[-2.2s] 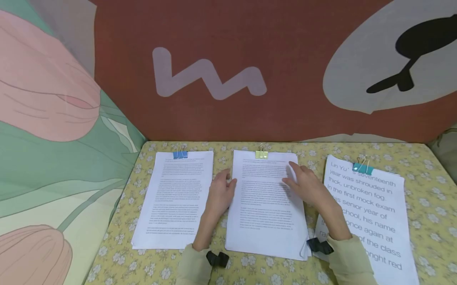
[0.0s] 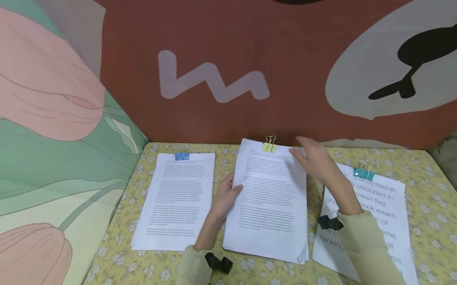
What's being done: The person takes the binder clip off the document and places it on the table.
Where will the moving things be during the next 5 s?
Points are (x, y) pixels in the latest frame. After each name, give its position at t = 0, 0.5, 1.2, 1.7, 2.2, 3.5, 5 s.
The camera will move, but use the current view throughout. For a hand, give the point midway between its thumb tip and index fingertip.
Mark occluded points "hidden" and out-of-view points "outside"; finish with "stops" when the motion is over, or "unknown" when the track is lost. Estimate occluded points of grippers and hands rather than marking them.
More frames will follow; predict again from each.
yellow binder clip: (269, 147) (273, 148) (275, 147) (275, 147) (277, 147) (277, 135) (293, 163)
right hand: (296, 144) (289, 133) (277, 134) (275, 137) (276, 140) (278, 127) (296, 153)

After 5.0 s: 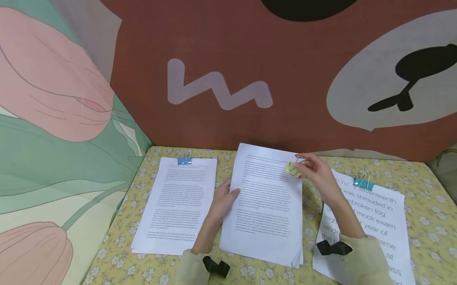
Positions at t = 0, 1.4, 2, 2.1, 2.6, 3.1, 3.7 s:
yellow binder clip: (293, 169) (298, 197) (298, 198) (298, 199) (299, 199) (300, 199) (302, 197)
left hand: (242, 182) (237, 183) (233, 183) (232, 182) (228, 183) stops
right hand: (297, 160) (297, 186) (298, 189) (297, 190) (298, 189) stops

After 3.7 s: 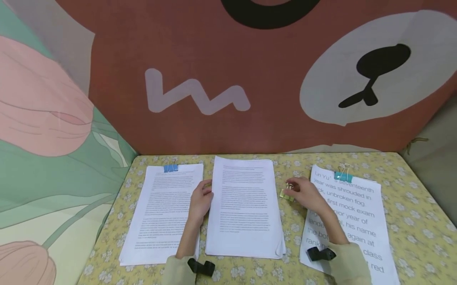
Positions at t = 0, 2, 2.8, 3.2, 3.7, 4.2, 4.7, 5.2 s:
small-print paper stack: (244, 205) (227, 195) stops
large-print paper stack: (346, 221) (347, 225) (340, 218) (328, 202) (305, 194) (294, 212) (291, 215) (290, 214)
teal binder clip: (343, 177) (345, 177) (342, 168) (327, 150) (309, 141) (283, 155) (285, 158) (286, 158)
left hand: (214, 186) (315, 215) (311, 210) (294, 196) (273, 188) (267, 184) stops
right hand: (286, 187) (396, 194) (387, 188) (361, 177) (339, 172) (319, 181) (336, 167) (321, 139)

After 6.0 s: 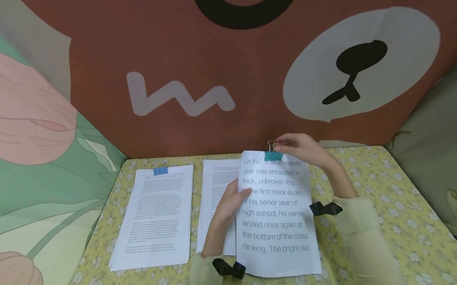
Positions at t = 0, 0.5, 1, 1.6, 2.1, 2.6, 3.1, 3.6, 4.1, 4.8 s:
large-print paper stack: (276, 211) (277, 210) (278, 213) (277, 212) (278, 211) (279, 212) (283, 210) (285, 208) (299, 204) (316, 206)
teal binder clip: (273, 156) (276, 155) (280, 157) (281, 158) (286, 150) (309, 142) (339, 160) (340, 166) (357, 169) (365, 174)
left hand: (255, 182) (256, 182) (258, 183) (263, 190) (263, 191) (264, 190) (267, 189) (269, 186) (280, 183) (293, 184)
right hand: (277, 146) (276, 142) (277, 147) (279, 148) (288, 140) (316, 132) (344, 144) (341, 159) (360, 163) (367, 170)

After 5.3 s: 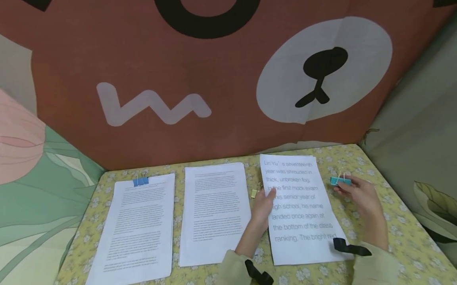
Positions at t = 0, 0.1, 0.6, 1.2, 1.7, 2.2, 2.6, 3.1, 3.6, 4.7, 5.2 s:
large-print paper stack: (298, 208) (302, 209) (306, 212) stops
teal binder clip: (341, 181) (342, 182) (344, 190) (349, 192) stops
small-print paper stack: (136, 228) (136, 228) (136, 228) (136, 228) (136, 228) (136, 228) (136, 228) (136, 228) (136, 228) (134, 224) (136, 216)
blue binder clip: (141, 181) (141, 181) (141, 181) (141, 181) (141, 181) (141, 181) (141, 181) (141, 181) (141, 181) (139, 177) (139, 164)
left hand: (278, 185) (281, 187) (281, 190) (278, 191) (256, 181) (187, 183) (141, 194) (111, 211) (104, 216) (107, 221) (107, 213)
right hand: (343, 178) (343, 179) (347, 187) (354, 191) (364, 175) (321, 161) (248, 164) (192, 188) (173, 206) stops

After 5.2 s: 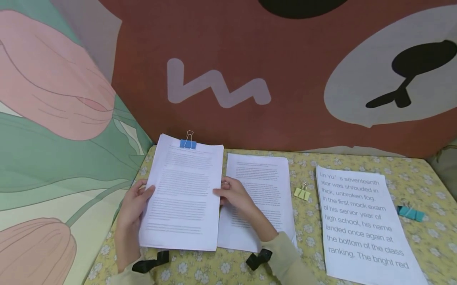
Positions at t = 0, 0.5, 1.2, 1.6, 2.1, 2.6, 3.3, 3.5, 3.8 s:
small-print paper stack: (184, 192) (209, 186) (244, 188) (266, 195) (270, 197) (266, 195) (266, 197) stops
blue binder clip: (188, 144) (210, 133) (241, 136) (255, 141) (259, 144) (259, 140) (262, 142) (263, 142) (266, 143)
left hand: (156, 185) (182, 180) (218, 180) (239, 173) (246, 172) (241, 171) (243, 172) stops
right hand: (215, 188) (242, 167) (274, 161) (290, 164) (295, 170) (300, 171) (300, 132) (284, 125) (268, 125)

